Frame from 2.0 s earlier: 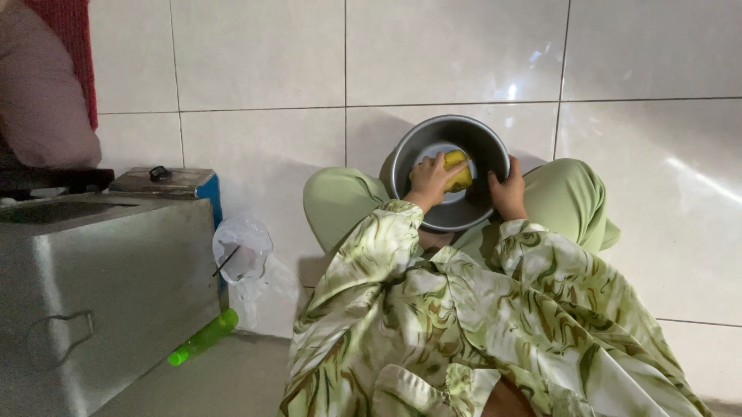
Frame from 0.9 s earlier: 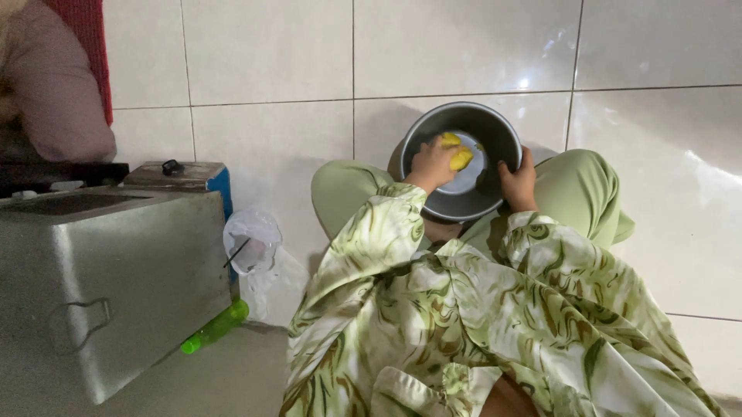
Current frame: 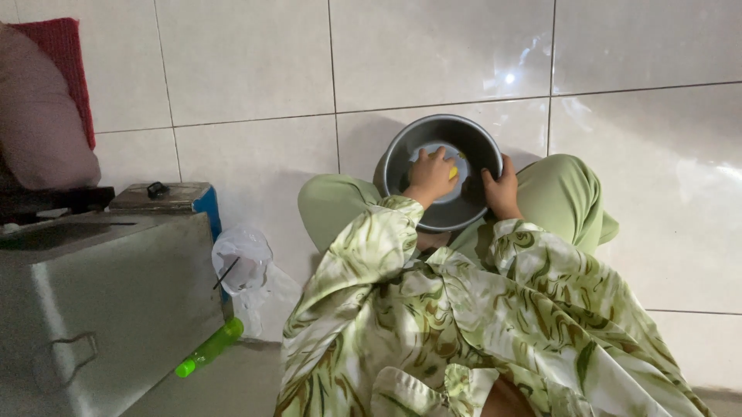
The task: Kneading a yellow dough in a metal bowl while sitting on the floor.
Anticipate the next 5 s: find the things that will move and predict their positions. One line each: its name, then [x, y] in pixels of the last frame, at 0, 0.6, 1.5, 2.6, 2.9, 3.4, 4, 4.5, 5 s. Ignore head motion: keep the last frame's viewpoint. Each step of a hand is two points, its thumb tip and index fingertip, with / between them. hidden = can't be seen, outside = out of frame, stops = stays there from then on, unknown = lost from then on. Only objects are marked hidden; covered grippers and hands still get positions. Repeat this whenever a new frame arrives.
yellow dough: [445, 173] [449, 164] [449, 158] [433, 161] [456, 173] [437, 171] [449, 168] [437, 166] [448, 174]
left hand: [457, 177]/[449, 166] [469, 195]/[449, 157] [399, 176]/[389, 147] [400, 175]/[391, 146] [400, 176]/[390, 148] [401, 175]/[392, 146] [399, 175]/[391, 146] [400, 182]/[393, 150] [399, 183]/[391, 152]
right hand: [483, 170]/[493, 154] [487, 169]/[496, 153] [433, 175]/[456, 136] [426, 172]/[423, 145] [449, 166]/[450, 143] [427, 181]/[419, 160] [437, 179]/[426, 167] [439, 164]/[436, 139] [428, 191]/[442, 155]

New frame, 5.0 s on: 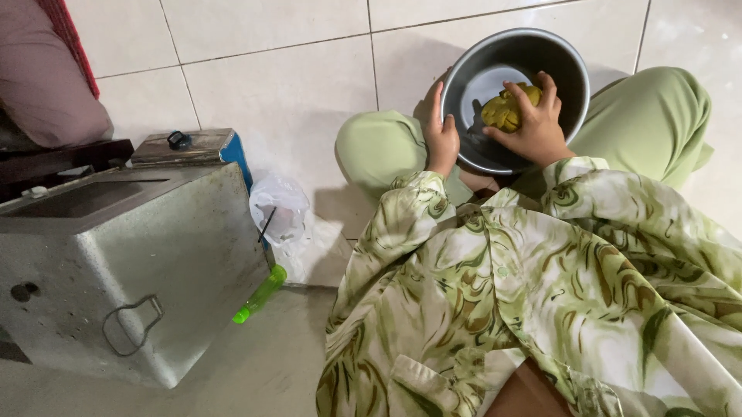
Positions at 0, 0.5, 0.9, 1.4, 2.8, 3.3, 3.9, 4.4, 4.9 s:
yellow dough: [512, 109] [500, 102] [509, 118] [503, 114] [498, 132] [498, 130] [492, 132] [500, 134] [498, 130]
round metal bowl: [515, 102] [514, 103] [514, 109] [511, 120] [509, 137] stops
left hand: [449, 123]/[441, 84] [449, 124]/[442, 85] [451, 119]/[442, 83] [445, 129]/[437, 92] [444, 144]/[436, 110] [438, 154]/[432, 117] [439, 156]/[434, 121] [439, 155]/[437, 121] [441, 153]/[436, 114]
right hand: [486, 130]/[507, 83] [498, 102]/[501, 81] [502, 138]/[504, 115] [495, 123]/[499, 101] [488, 115]/[499, 97] [501, 140]/[502, 115] [500, 134]/[498, 112] [504, 133]/[507, 107] [498, 137]/[502, 105]

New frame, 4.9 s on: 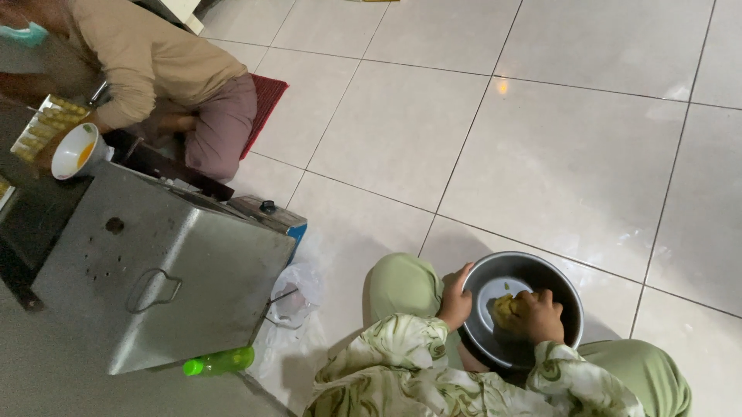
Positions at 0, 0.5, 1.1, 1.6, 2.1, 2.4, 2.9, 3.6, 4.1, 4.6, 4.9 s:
yellow dough: [511, 313] [519, 304] [512, 306] [522, 292] [522, 283] [516, 286] [526, 300] [517, 291] [526, 310] [527, 297] [539, 284]
round metal bowl: [521, 312] [531, 312] [541, 316] [541, 312] [546, 307] [547, 309] [542, 307] [548, 308] stops
left hand: [465, 294]/[474, 264] [477, 294]/[483, 263] [486, 296]/[492, 264] [486, 292]/[493, 262] [492, 291]/[497, 260] [494, 292]/[497, 261] [491, 291]/[495, 262] [493, 293]/[498, 261] stops
right hand: [510, 318]/[520, 295] [515, 333]/[539, 310] [501, 330]/[525, 290] [515, 311]/[537, 287] [511, 304]/[519, 271] [512, 302]/[521, 273] [512, 322]/[533, 295] [499, 299]/[519, 279] [505, 331]/[536, 296] [524, 319]/[544, 287] [532, 301]/[553, 271]

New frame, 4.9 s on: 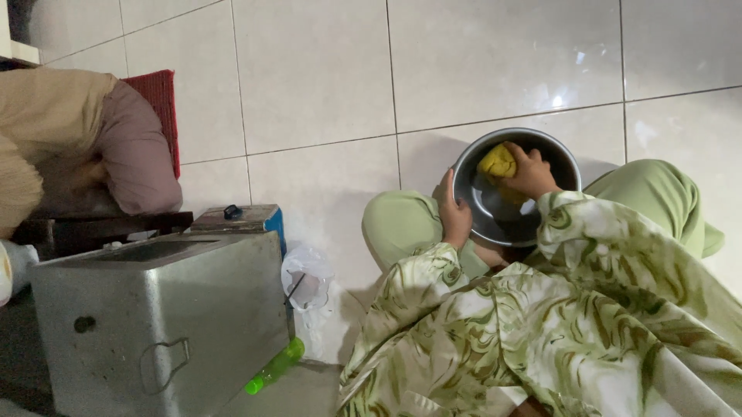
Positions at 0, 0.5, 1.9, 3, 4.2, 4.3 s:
yellow dough: [500, 163] [494, 194] [485, 189] [485, 200] [490, 189] [490, 189]
round metal bowl: [516, 188] [518, 193] [508, 192] [493, 192] [495, 180] [493, 181]
left hand: [460, 199]/[450, 167] [460, 198]/[453, 168] [456, 202]/[445, 172] [484, 220]/[482, 181] [500, 213]/[498, 183] [498, 210]/[497, 183]
right hand: [500, 183]/[508, 143] [489, 216]/[485, 180] [496, 211]/[484, 184] [533, 195]/[533, 173] stops

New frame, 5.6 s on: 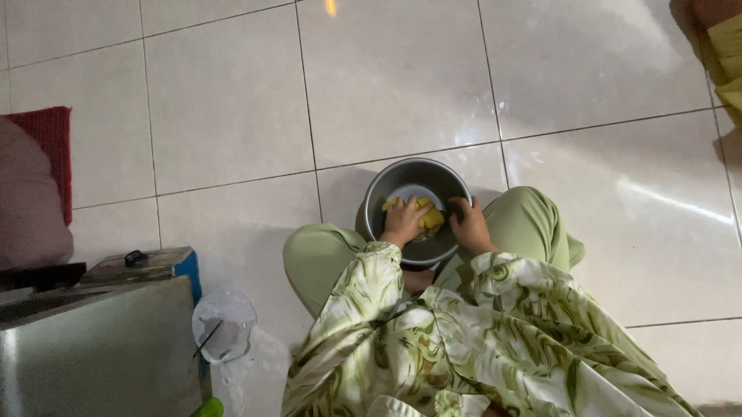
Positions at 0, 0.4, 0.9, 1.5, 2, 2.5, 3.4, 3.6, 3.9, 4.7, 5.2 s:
yellow dough: [421, 215] [415, 208] [406, 213] [413, 207] [413, 208] [419, 210] [407, 214] [407, 203] [424, 199] [408, 197] [411, 203]
round metal bowl: [419, 212] [416, 205] [420, 206] [430, 202] stops
left hand: [424, 227]/[430, 206] [416, 229]/[429, 217] [379, 211]/[363, 185] [381, 207]/[377, 176] [386, 211]/[379, 184] [385, 202]/[378, 180] [384, 205]/[378, 184] stops
right hand: [452, 216]/[452, 199] [441, 216]/[436, 190] [413, 232]/[406, 194] [420, 228]/[415, 190] [421, 227]/[416, 193] [425, 241]/[413, 210] [408, 232]/[400, 196] [402, 221]/[405, 186] [425, 222]/[431, 174] [406, 209]/[409, 192] [411, 219]/[412, 197]

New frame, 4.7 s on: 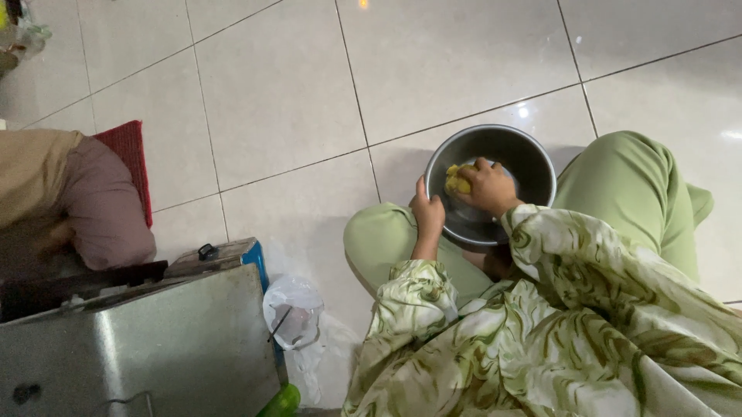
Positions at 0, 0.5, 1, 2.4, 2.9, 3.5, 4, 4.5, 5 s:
yellow dough: [463, 181] [467, 187] [481, 206] [495, 202] [482, 198] [476, 191] [471, 199] [486, 197] [477, 197]
round metal bowl: [490, 185] [490, 187] [477, 190] stops
left hand: [434, 193]/[426, 171] [435, 195]/[425, 173] [477, 216]/[484, 190] [504, 218]/[503, 198] [490, 213]/[487, 187] [503, 203]/[514, 185] [477, 214]/[485, 195] [490, 210]/[500, 186] [485, 207]/[491, 189]
right hand: [461, 194]/[463, 175] [468, 205]/[468, 180] [503, 169]/[497, 159] [511, 167]/[518, 144] stops

